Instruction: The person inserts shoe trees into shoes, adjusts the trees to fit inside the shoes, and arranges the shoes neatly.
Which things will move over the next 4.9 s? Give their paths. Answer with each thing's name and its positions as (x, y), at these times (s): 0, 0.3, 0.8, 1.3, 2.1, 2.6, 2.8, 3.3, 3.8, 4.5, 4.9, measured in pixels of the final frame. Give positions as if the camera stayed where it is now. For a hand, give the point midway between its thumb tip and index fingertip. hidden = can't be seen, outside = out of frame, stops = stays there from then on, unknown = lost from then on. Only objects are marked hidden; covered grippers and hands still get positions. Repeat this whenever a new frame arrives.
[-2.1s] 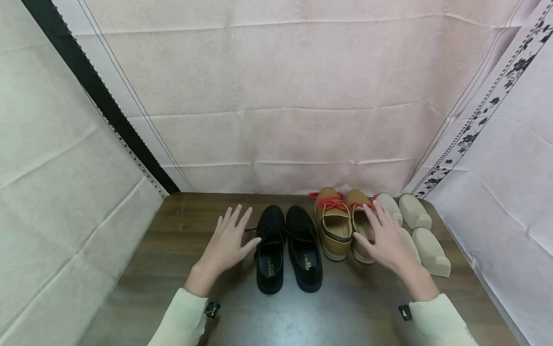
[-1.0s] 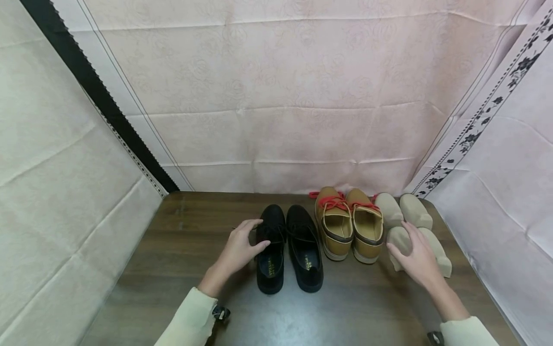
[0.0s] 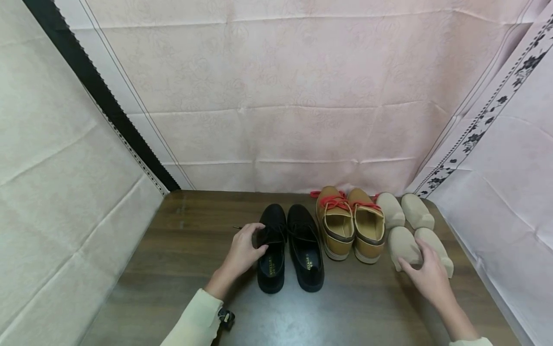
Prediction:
beige foam shoe tree: (404, 247) (404, 247) (404, 247) (403, 247) (404, 243) (404, 236) (405, 232) (403, 220) (394, 212) (366, 210) (350, 214)
right hand: (407, 247) (408, 251) (408, 254) (410, 255) (412, 253) (414, 246) (414, 243) (413, 232) (403, 222) (378, 218) (362, 219)

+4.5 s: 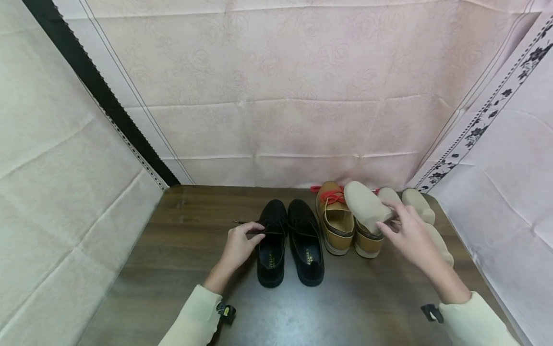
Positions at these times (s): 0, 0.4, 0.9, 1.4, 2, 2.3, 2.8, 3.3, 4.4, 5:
beige foam shoe tree: (367, 207) (351, 210) (335, 219) (321, 226) (307, 237) (302, 242) (293, 251) (287, 253) (278, 250) (275, 249)
right hand: (378, 214) (362, 215) (347, 221) (335, 227) (323, 239) (317, 242) (306, 248) (298, 249) (284, 246) (275, 245)

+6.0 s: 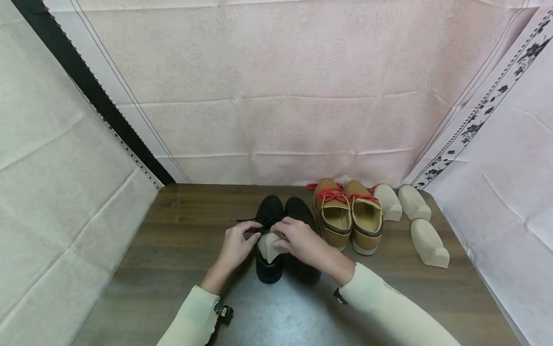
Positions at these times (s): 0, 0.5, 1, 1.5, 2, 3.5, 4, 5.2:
right hand: (270, 239) (268, 237) (268, 236) (267, 235) (266, 236) (262, 233) stops

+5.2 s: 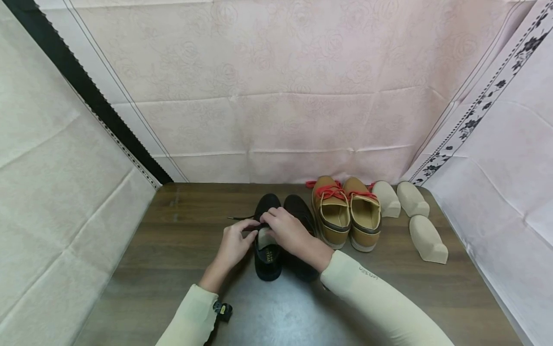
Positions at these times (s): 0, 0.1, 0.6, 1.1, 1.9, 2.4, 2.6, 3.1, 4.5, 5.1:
black lace-up shoe: (268, 237) (268, 237) (268, 237) (268, 237) (269, 235) (268, 234) (268, 233) (264, 230) (212, 214) (203, 210)
beige foam shoe tree: (266, 237) (266, 238) (266, 237) (268, 237) (269, 237) (268, 235) (268, 234) (263, 230) (209, 215) (199, 211)
left hand: (257, 227) (256, 227) (257, 228) (258, 229) (266, 241) (263, 238) (263, 237) (259, 234) (206, 218) (195, 214)
right hand: (261, 228) (261, 228) (261, 228) (270, 225) (290, 222) (302, 221) (308, 222) (319, 222) (359, 222) (381, 225)

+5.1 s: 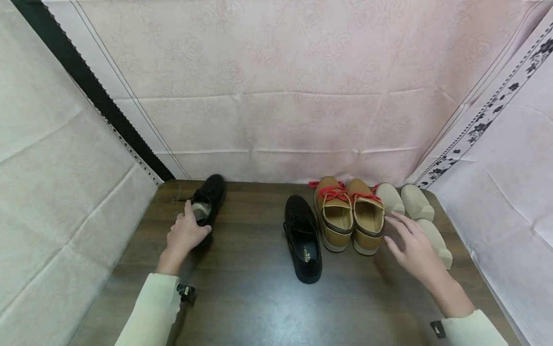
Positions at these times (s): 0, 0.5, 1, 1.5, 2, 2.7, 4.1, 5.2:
left hand: (196, 212) (195, 212) (198, 205) (229, 206) (266, 220) (289, 224) stops
right hand: (384, 228) (389, 229) (399, 227) (405, 229) (403, 232) (389, 234) (426, 237) (437, 248)

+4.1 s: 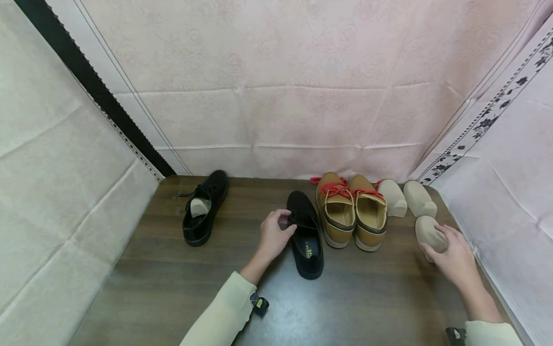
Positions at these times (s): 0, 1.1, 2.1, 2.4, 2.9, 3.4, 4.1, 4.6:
beige foam shoe tree: (432, 237) (433, 239) (433, 233) (431, 227) (430, 216) (421, 210) (396, 209) (379, 213)
right hand: (429, 234) (439, 245) (442, 242) (440, 236) (440, 227) (431, 221) (410, 220) (395, 221)

